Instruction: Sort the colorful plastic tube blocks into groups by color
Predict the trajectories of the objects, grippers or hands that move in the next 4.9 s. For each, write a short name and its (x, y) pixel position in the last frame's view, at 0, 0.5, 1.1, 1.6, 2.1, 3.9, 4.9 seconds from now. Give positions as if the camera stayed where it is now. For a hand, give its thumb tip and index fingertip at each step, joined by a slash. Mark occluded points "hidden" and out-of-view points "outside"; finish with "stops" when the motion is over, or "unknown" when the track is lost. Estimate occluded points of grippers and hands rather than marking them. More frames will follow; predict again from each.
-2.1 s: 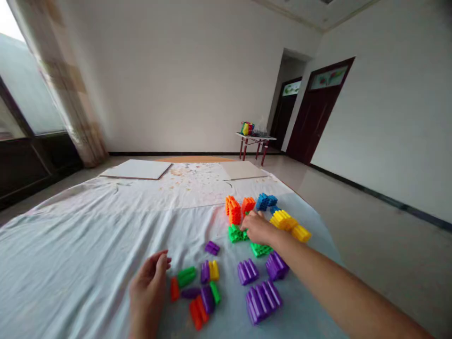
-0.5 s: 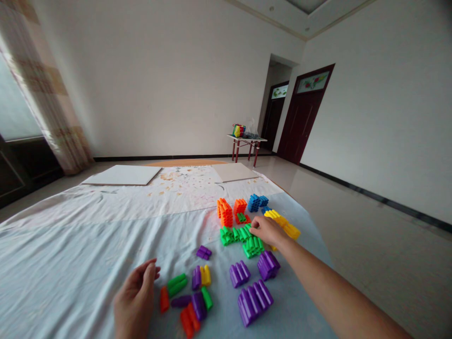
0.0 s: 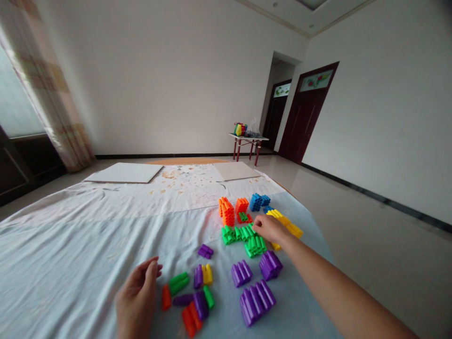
small green tube block: (244, 217) (244, 217) (242, 217) (241, 214) (245, 220) (250, 227) (250, 227)
yellow triple tube block: (295, 231) (295, 231) (295, 231) (295, 231) (295, 231) hidden (297, 266)
right hand: (255, 227)/(256, 230) (253, 218)/(253, 220) (245, 214)/(247, 214) (242, 218)/(243, 215) (244, 223)/(247, 220) (260, 210)/(265, 203) (298, 273)/(297, 254)

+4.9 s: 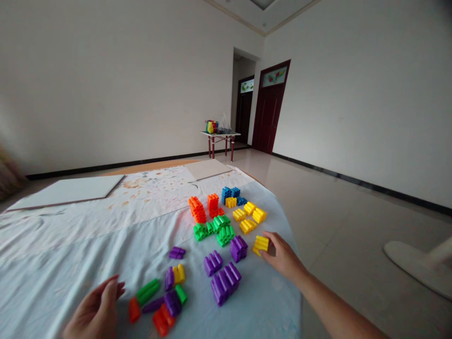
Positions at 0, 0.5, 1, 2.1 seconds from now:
right hand: (263, 250)/(261, 235) (262, 255)/(259, 238) (246, 220)/(247, 210) (232, 203)/(235, 196)

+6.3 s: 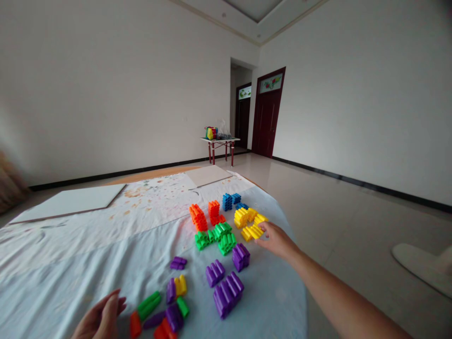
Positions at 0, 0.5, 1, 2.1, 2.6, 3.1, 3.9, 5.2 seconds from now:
purple double tube block: (179, 264) (179, 264) (179, 264) (179, 265) (160, 299) (154, 330) stops
purple double tube block: (171, 291) (171, 291) (171, 291) (171, 291) (152, 329) outside outside (186, 288)
yellow double tube block: (181, 285) (181, 285) (181, 285) (181, 285) (175, 304) (166, 333) (172, 331) (172, 331)
right hand: (258, 241)/(257, 229) (252, 225)/(253, 215) (244, 216)/(245, 208) (183, 276)/(179, 268) (156, 322)/(161, 302) outside outside (192, 307)/(176, 282)

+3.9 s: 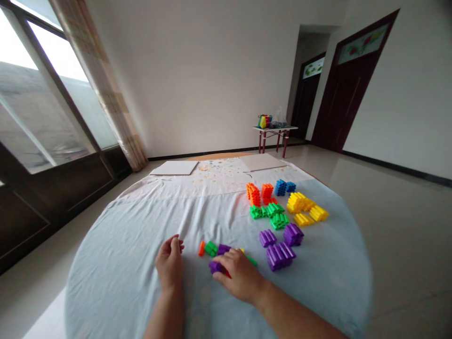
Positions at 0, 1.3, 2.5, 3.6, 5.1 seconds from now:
purple double tube block: (216, 267) (250, 230) (267, 234) stops
purple double tube block: (236, 251) (236, 251) (236, 251) (249, 265) (276, 249)
right hand: (214, 278)/(213, 265) (254, 242)/(243, 223) (251, 263)/(241, 250) (255, 280)/(241, 252) (231, 253)/(219, 249)

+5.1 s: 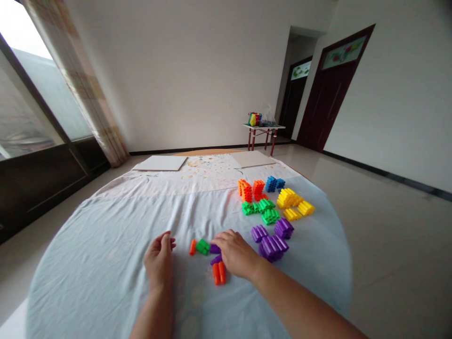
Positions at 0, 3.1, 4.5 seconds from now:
purple double tube block: (215, 249) (215, 249) (216, 233)
right hand: (223, 251)/(211, 248) (285, 182)/(283, 179) (221, 239)/(211, 229)

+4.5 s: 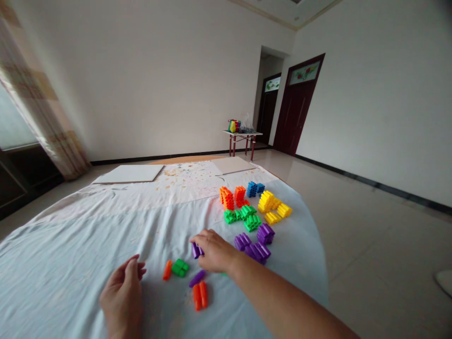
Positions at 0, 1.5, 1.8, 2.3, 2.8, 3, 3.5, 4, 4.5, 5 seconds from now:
purple single tube block: (197, 278) (197, 278) (196, 277) (227, 228) (241, 235) stops
green double tube block: (180, 268) (180, 268) (180, 268) (180, 268) (180, 268) (180, 268) (179, 266) (191, 261) (213, 228) (259, 205)
left hand: (137, 260)/(138, 257) (137, 260)/(140, 256) (134, 261)/(139, 257) (136, 260)/(139, 256) (137, 259)/(139, 257) (136, 260)/(140, 256) (136, 261)/(139, 257) (137, 259)/(139, 256) (144, 260)/(145, 257) (222, 227)/(226, 216)
right hand: (203, 256)/(192, 245) (215, 251)/(204, 247) (201, 278)/(193, 280) (232, 235)/(223, 226) (247, 236)/(241, 229) (231, 236)/(225, 229) (179, 277)/(181, 262) (185, 268)/(193, 256) (214, 235)/(209, 221) (262, 210)/(261, 202)

